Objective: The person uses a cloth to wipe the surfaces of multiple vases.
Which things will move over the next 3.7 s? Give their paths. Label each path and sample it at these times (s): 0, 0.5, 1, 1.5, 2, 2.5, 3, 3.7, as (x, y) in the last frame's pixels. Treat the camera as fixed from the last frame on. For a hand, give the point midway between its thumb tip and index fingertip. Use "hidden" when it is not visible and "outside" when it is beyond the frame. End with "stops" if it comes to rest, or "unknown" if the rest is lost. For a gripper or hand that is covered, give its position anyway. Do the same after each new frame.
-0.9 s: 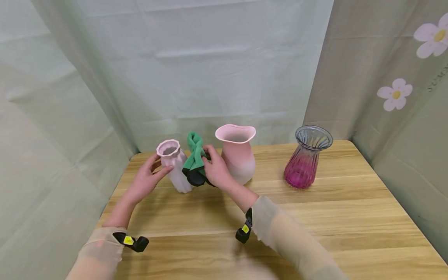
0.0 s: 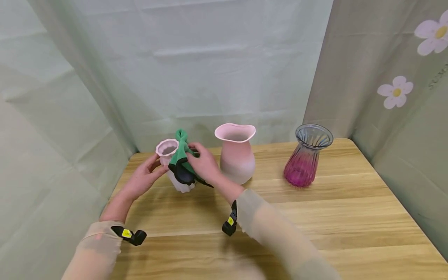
green cloth with black trim: (183, 160) (188, 168) (192, 176) (184, 163) (182, 160) (192, 178) (189, 173) (185, 158)
right hand: (178, 149) (184, 160) (187, 167) (180, 153) (177, 152) (188, 171) (186, 165) (182, 148)

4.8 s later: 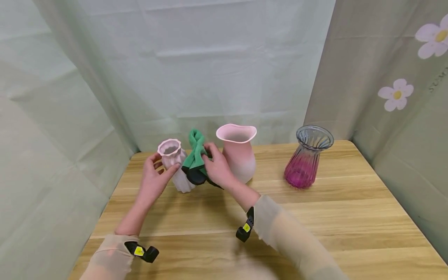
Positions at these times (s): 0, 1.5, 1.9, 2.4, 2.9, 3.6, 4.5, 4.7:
green cloth with black trim: (195, 160) (184, 160) (181, 160) (187, 171) (189, 178) (178, 159) (189, 179) (189, 178)
small ribbed pink and white vase: (176, 165) (171, 164) (170, 162) (173, 165) (174, 165) (168, 157) (175, 164) (175, 164)
right hand: (192, 151) (181, 151) (177, 149) (183, 163) (186, 170) (175, 150) (187, 173) (186, 171)

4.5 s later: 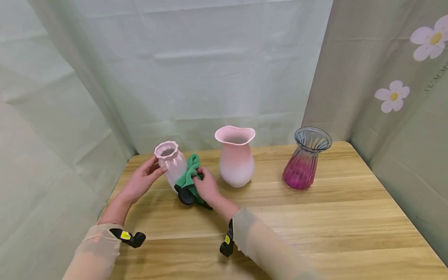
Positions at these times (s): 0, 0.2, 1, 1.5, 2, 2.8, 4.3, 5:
green cloth with black trim: (188, 181) (188, 180) (181, 162) (192, 159) (193, 161) (194, 163) (190, 181) (180, 160)
right hand: (186, 175) (185, 174) (178, 153) (188, 151) (190, 154) (189, 155) (186, 174) (177, 151)

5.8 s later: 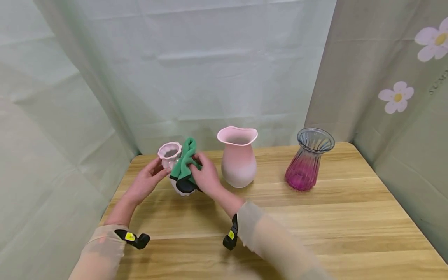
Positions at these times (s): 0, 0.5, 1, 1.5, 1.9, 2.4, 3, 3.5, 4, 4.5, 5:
green cloth with black trim: (184, 168) (192, 183) (185, 170) (182, 161) (192, 160) (194, 166) (200, 174) (220, 183) (255, 188) (271, 183) (276, 182)
left hand: (161, 161) (160, 162) (161, 161) (160, 162) (161, 161) (161, 162) (161, 161) (161, 161) (161, 161) (157, 159) (155, 146)
right hand: (181, 162) (189, 177) (183, 162) (180, 154) (190, 154) (192, 160) (197, 167) (216, 176) (252, 183) (269, 180) (273, 179)

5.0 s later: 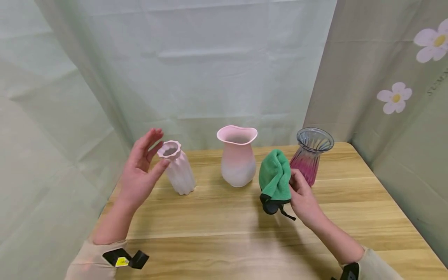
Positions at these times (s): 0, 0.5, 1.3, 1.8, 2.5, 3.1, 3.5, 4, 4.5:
green cloth with black trim: (275, 181) (275, 180) (270, 168) (257, 151) (257, 162) (258, 166) (256, 151) (252, 152) (257, 171)
left hand: (154, 144) (209, 141) (226, 145) stops
right hand: (273, 178) (273, 175) (268, 163) (255, 145) (252, 156) (255, 159) (253, 144) (249, 145) (253, 165)

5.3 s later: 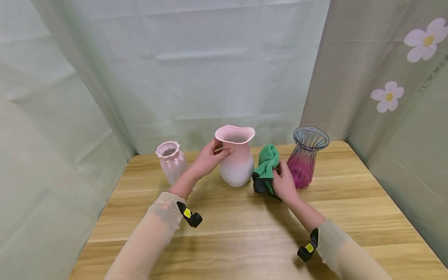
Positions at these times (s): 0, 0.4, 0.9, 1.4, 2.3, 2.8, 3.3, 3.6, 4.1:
green cloth with black trim: (266, 170) (267, 169) (266, 168) (267, 168) (249, 148) (251, 158) (255, 172) (254, 169) (249, 149)
right hand: (265, 166) (266, 165) (266, 164) (267, 164) (242, 140) (245, 151) (248, 166) (248, 161) (244, 142)

